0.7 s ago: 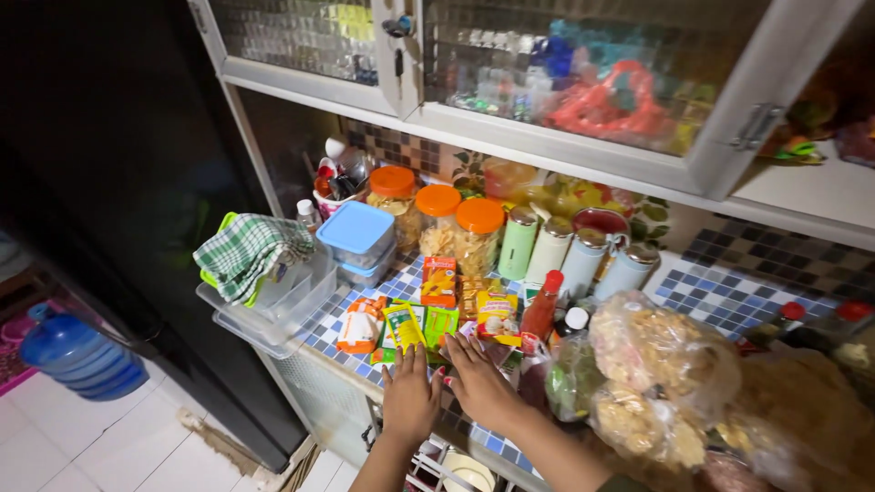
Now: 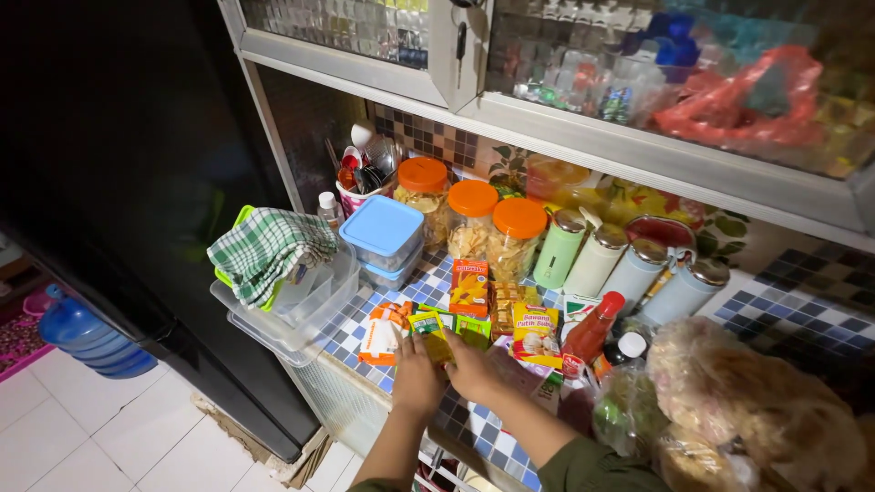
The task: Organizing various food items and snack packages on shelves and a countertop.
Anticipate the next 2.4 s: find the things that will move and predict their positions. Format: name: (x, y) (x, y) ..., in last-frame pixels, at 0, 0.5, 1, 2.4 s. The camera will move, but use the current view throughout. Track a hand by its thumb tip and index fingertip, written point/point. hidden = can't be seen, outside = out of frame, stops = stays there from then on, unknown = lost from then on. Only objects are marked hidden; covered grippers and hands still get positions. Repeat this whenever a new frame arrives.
yellow seasoning sachet: (431, 336) (435, 336) (451, 335) (619, 351)
green and white sachet: hidden (452, 330) (467, 330) (580, 332)
left hand: (441, 368)/(414, 334) (437, 359)/(417, 331) (440, 343)/(421, 329) (590, 354)/(589, 344)
right hand: (447, 365)/(446, 325) (449, 352)/(459, 322) (462, 348)/(480, 319) (633, 350)/(643, 344)

